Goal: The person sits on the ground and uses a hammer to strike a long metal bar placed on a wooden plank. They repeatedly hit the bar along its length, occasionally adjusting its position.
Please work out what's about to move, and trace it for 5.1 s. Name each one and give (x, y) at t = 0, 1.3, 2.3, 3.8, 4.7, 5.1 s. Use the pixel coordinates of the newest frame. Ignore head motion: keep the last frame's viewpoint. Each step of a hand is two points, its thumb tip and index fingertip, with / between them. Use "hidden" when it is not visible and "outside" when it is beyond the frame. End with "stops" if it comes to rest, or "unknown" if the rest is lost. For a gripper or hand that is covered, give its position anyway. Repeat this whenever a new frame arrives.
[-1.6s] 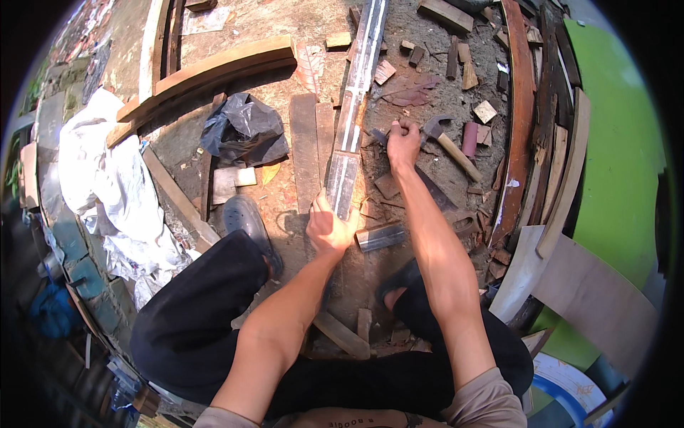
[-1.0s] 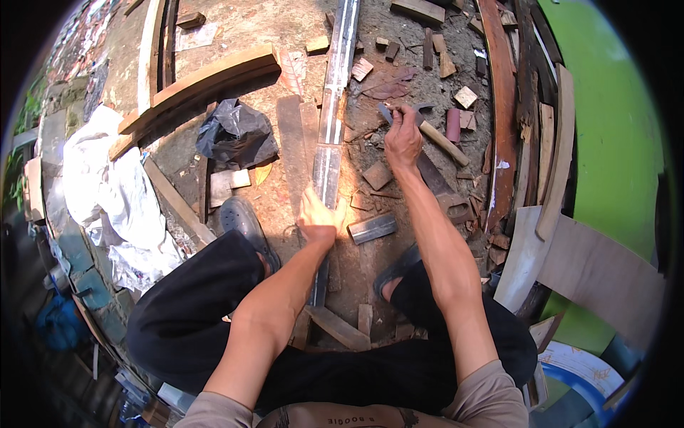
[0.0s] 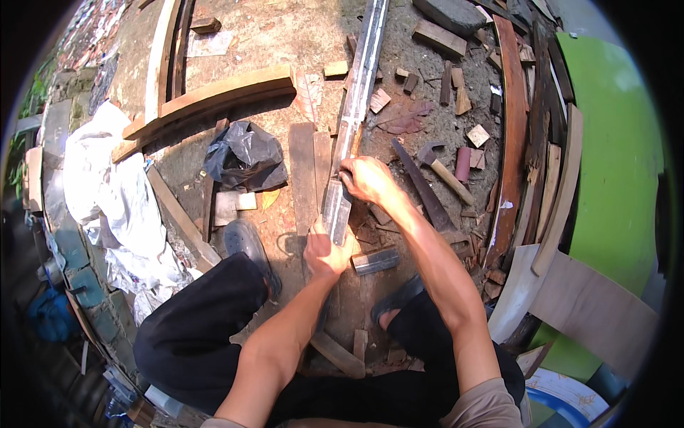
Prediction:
right hand: (343, 174)/(346, 171) (373, 190)/(374, 189) (377, 193)/(380, 195) (359, 184)/(356, 182) (363, 188)/(361, 185) (453, 230)/(450, 226)

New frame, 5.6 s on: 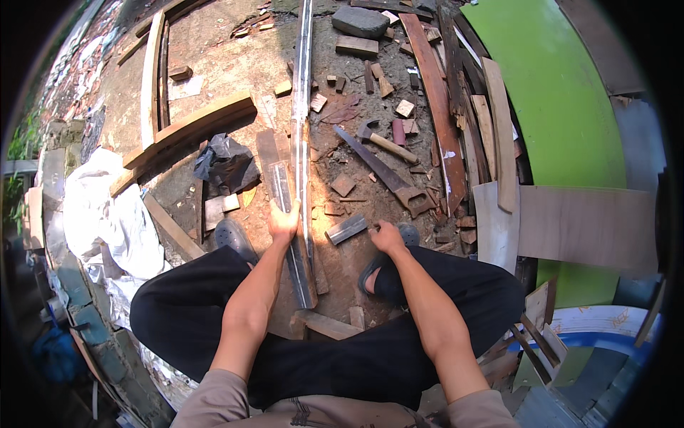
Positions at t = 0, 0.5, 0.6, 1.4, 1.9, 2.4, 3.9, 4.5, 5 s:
long wooden bar with a gray and white striped face: (301, 134) (301, 134) (301, 134) (308, 140) (306, 139) (299, 145) (249, 119) (274, 218) (295, 246)
medium-length gray striped bar: (291, 238) (267, 273) (267, 272) (388, 191) (405, 209) (441, 213) (441, 207) stops
left hand: (298, 202)/(279, 199) (252, 227)/(227, 239) (253, 226)/(227, 239) (315, 267)/(289, 255) (320, 270)/(295, 255) (314, 272)/(289, 257) (327, 278)/(304, 262) (261, 268)/(248, 267) (300, 275)/(288, 241)
right hand: (371, 231)/(377, 225) (294, 285)/(307, 262) (291, 295)/(299, 260) (394, 221)/(415, 198) (404, 236)/(426, 217) (434, 237)/(454, 229) (272, 236)/(292, 207) (320, 256)/(316, 231) (355, 267)/(348, 242)

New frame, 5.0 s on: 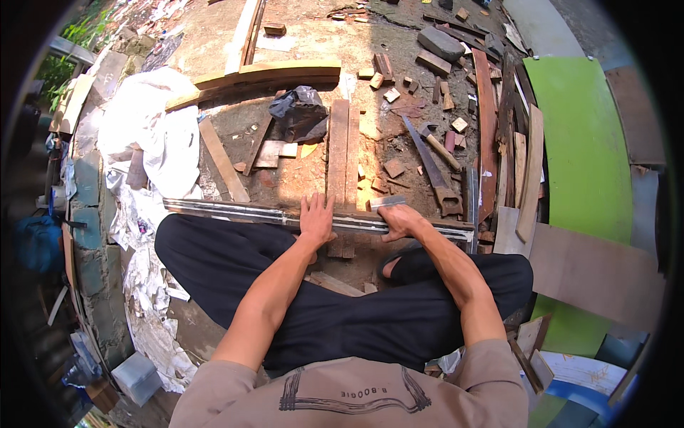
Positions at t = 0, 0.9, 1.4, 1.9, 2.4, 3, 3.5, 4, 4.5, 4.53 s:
long wooden bar with a gray and white striped face: (321, 219) (321, 189) (317, 186) (314, 195) (312, 207) (322, 206) (340, 207) (335, 205) (326, 203) (326, 202)
short gray striped offcut block: (388, 201) (386, 208) (365, 204) (337, 212) (336, 222) stops
hand saw with wooden handle: (432, 169) (432, 169) (432, 169) (432, 169) (432, 169) (430, 167) (435, 172) (431, 178) (452, 176) (452, 176)
left hand: (332, 233)/(333, 197) (300, 204)/(301, 180) (299, 200)/(299, 176) (303, 208)/(304, 185) (304, 218)/(307, 198) (309, 217)/(313, 196) (329, 220)/(333, 197) (327, 219)/(329, 196) (321, 216)/(323, 193) (320, 216)/(321, 193)
right hand: (387, 238)/(386, 214) (398, 208)/(397, 199) (361, 215)/(376, 202) (329, 219)/(357, 214) (373, 236)/(388, 236) (438, 222)/(444, 211) (438, 213)/(444, 206) (459, 220)/(463, 221) (485, 209)/(489, 208) (486, 208)/(490, 206)

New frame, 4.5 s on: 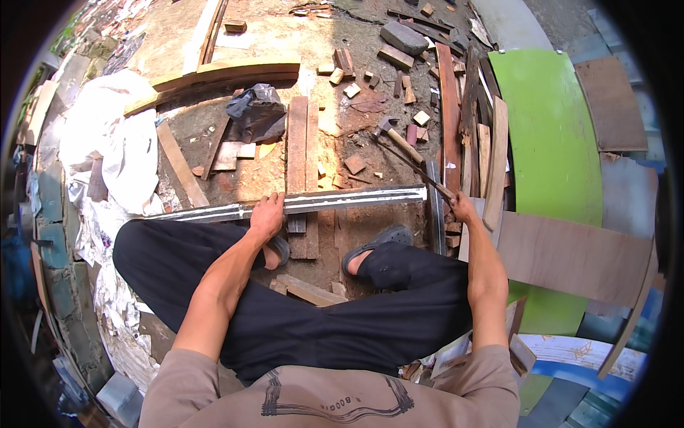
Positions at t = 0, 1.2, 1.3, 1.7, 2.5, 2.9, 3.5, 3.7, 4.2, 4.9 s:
long wooden bar with a gray and white striped face: (286, 203) (274, 206) (272, 206) (281, 206) (304, 205) (305, 205) (306, 205) (306, 204) (316, 201) (312, 196)
hand saw with wooden handle: (415, 169) (394, 171) (401, 158) (432, 176) (349, 232) (350, 230) (354, 225) (352, 234) (474, 197) (519, 239)
left hand: (281, 218)/(281, 194) (281, 227)/(274, 215) (278, 227)/(268, 224) (295, 224)/(283, 215) (328, 195)/(307, 189) (328, 196)/(306, 192) (327, 196)/(305, 192) (327, 196)/(305, 193) (329, 213)/(328, 189) (308, 208)/(314, 187)
right hand: (450, 199)/(454, 197) (408, 181)/(399, 195) (405, 170)/(397, 185) (420, 183)/(412, 194) (346, 272)/(355, 272) (337, 276)/(347, 275) (338, 275)/(352, 255) (337, 283)/(351, 262) (450, 229)/(458, 216) (495, 232)/(496, 227)

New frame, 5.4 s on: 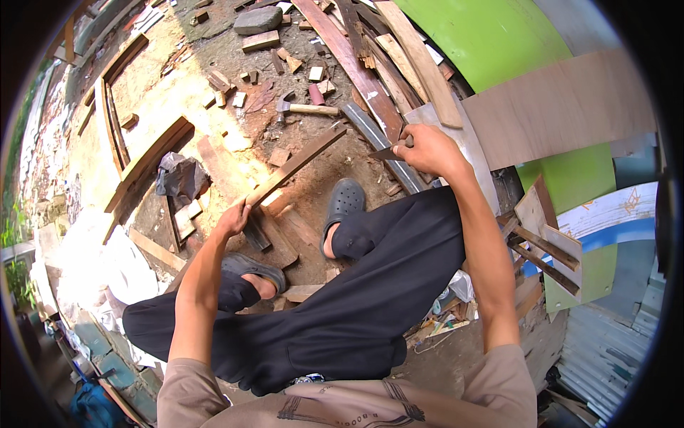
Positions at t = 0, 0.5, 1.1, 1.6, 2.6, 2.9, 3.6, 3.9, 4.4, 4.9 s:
long wooden bar with a gray and white striped face: (250, 200) (251, 197) (246, 205) (252, 213) (245, 222) (251, 230) (256, 239) (258, 239) (253, 233) (240, 226)
hand saw with wooden handle: (389, 153) (372, 163) (351, 172) stops
claw hammer with wooden handle: (308, 109) (308, 109) (309, 110) (301, 102) (329, 132) (343, 121) (336, 129) (326, 127) (323, 129) (327, 132)
left hand: (247, 209)/(246, 202) (260, 205)/(243, 195) (260, 209)/(244, 197) (261, 221)/(249, 211) (250, 230)/(242, 223) (255, 240)/(247, 231) (283, 264)/(265, 256) (276, 263)/(267, 255) (271, 259)/(262, 251) (254, 235)/(234, 221)
right hand: (398, 149)/(407, 142) (422, 165)/(425, 171) (344, 108)/(350, 104) (327, 108)/(332, 101) (362, 138)/(381, 142) (370, 129)/(388, 133) (370, 136)/(389, 137) (363, 134)/(383, 135) stops

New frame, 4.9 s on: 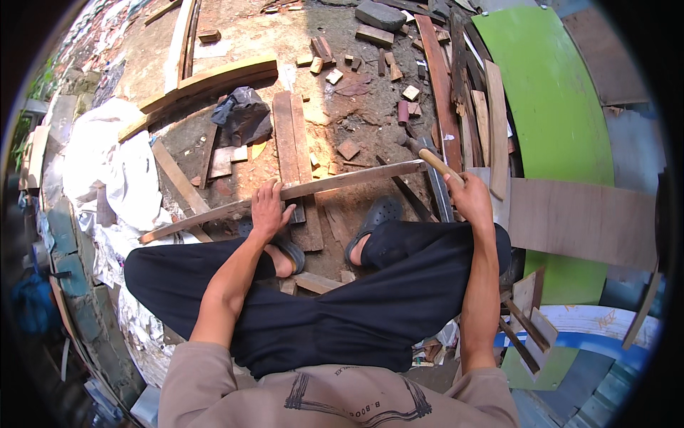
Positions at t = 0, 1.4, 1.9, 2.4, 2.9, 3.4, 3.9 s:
long wooden bar with a gray and white striped face: (286, 194) (295, 198) (295, 200) (293, 201) (295, 204) (293, 203) (305, 199)
claw hammer with wooden handle: (433, 159) (409, 179) (419, 178) (420, 183) (420, 185) (407, 185) (421, 187)
left hand: (292, 209)/(281, 186) (300, 226)/(294, 187) (306, 226)/(296, 188) (304, 228)/(296, 189) (311, 232)/(301, 190) (309, 235)/(294, 191) (333, 209)/(318, 181)
right hand: (447, 176)/(457, 181) (421, 178)/(425, 173) (441, 176)/(443, 174) (438, 183)/(454, 182) (426, 184)/(449, 188) (419, 186)/(430, 184) (461, 154)/(436, 164)

